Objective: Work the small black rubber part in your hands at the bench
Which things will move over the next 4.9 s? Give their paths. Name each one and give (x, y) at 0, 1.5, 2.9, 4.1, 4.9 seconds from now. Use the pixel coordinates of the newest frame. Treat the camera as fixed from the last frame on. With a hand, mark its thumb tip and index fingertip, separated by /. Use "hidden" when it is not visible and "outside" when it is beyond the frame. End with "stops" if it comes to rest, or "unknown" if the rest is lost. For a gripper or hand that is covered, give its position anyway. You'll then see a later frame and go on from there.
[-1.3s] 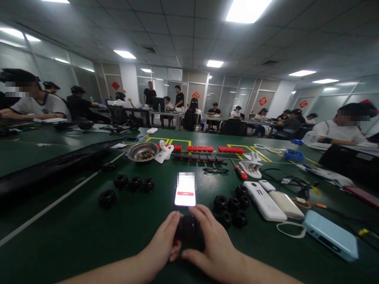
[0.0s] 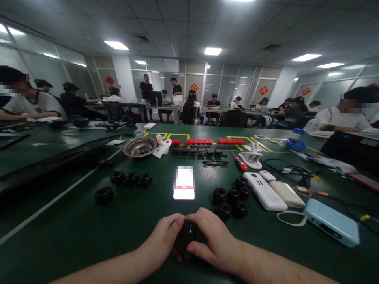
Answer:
black rubber wheel assembly: (188, 234) (186, 223) (185, 223) (187, 223) (183, 223)
left hand: (186, 212)/(189, 226) (190, 221)/(186, 211) (191, 220)/(187, 213) (190, 222)/(189, 214) (184, 210)/(187, 210)
right hand: (188, 247)/(184, 223) (186, 236)/(185, 214) (182, 238)/(185, 216) (188, 234)/(189, 216) (193, 232)/(182, 211)

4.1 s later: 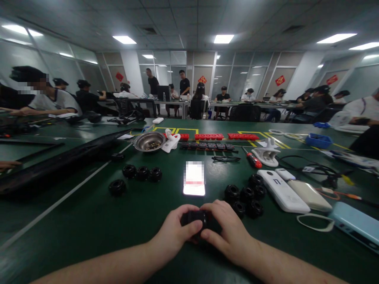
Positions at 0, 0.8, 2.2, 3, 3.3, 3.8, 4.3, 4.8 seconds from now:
left hand: (203, 221)/(200, 211) (197, 207)/(199, 208) (201, 217)/(197, 206) (198, 208)/(197, 206) (200, 214)/(201, 207) (195, 208)/(194, 204) (198, 212)/(195, 204) (195, 208)/(192, 201)
right hand: (202, 233)/(201, 213) (206, 231)/(195, 209) (202, 229)/(202, 205) (204, 231)/(197, 206) (202, 223)/(198, 209) (201, 226)/(200, 211) (201, 224)/(204, 220) (200, 227)/(202, 213)

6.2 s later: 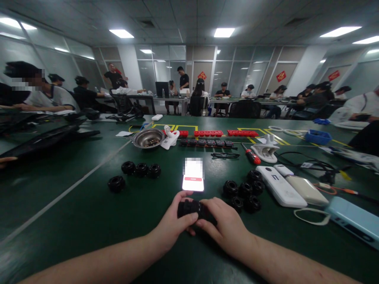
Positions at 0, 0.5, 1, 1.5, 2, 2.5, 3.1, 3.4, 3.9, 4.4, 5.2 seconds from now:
left hand: (197, 211)/(191, 195) (197, 211)/(193, 196) (196, 209)/(191, 195) (196, 204)/(192, 197) (197, 209)/(193, 197) (196, 206)/(192, 198) (196, 207)/(191, 196) (195, 203)/(193, 197) stops
right hand: (199, 221)/(198, 208) (197, 222)/(199, 213) (200, 222)/(196, 204) (199, 224)/(195, 206) (198, 223)/(197, 211) (199, 224)/(196, 207) (197, 228)/(197, 204) (198, 230)/(194, 204) (204, 219)/(194, 204) (199, 225)/(195, 206) (197, 230)/(195, 206)

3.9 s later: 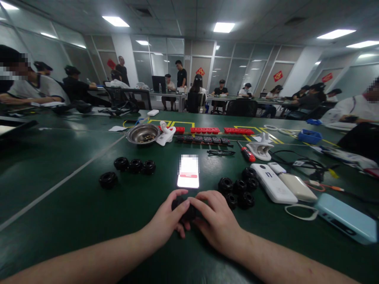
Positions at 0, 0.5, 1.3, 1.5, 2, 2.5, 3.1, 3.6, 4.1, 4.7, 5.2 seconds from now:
left hand: (189, 199)/(187, 193) (191, 202)/(189, 196) (190, 201)/(189, 198) (188, 207)/(186, 193) (189, 202)/(186, 195) (189, 206)/(185, 193) (187, 200)/(184, 192) stops
right hand: (198, 216)/(189, 201) (194, 222)/(190, 203) (191, 227)/(190, 203) (191, 221)/(196, 208) (194, 222)/(191, 199) (194, 223)/(195, 200) (193, 222)/(192, 195) (192, 224)/(193, 203) (193, 222)/(195, 203) (194, 220)/(194, 197) (192, 223)/(193, 202)

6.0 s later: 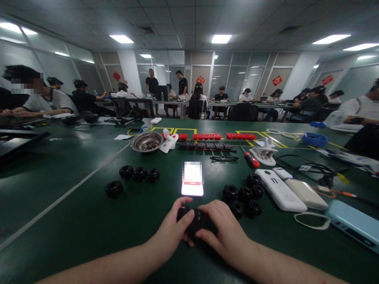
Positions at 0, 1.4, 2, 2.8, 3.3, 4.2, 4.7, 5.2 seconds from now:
left hand: (193, 209)/(191, 202) (196, 215)/(192, 203) (195, 215)/(191, 203) (197, 218)/(192, 204) (193, 219)/(190, 203) (195, 213)/(194, 207) (194, 207)/(192, 205) (194, 210)/(192, 203)
right hand: (196, 232)/(198, 216) (197, 235)/(199, 214) (199, 231)/(199, 206) (197, 228)/(202, 224) (198, 231)/(201, 215) (195, 240)/(196, 216) (199, 232)/(196, 213) (201, 230)/(195, 214)

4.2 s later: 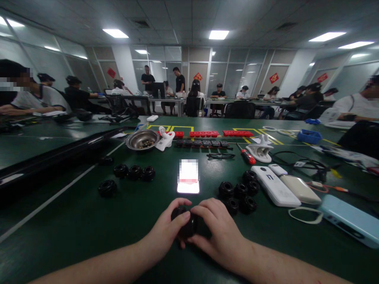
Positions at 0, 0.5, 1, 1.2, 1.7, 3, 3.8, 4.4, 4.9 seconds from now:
left hand: (190, 212)/(190, 205) (188, 205)/(187, 203) (188, 208)/(187, 201) (186, 209)/(185, 199) (188, 208)/(188, 203) (190, 221)/(188, 202) (191, 216)/(188, 204) (193, 221)/(187, 202) (192, 217)/(187, 201)
right hand: (189, 239)/(191, 214) (194, 230)/(191, 211) (195, 228)/(189, 212) (192, 234)/(193, 209) (192, 233)/(193, 208) (190, 234)/(194, 216) stops

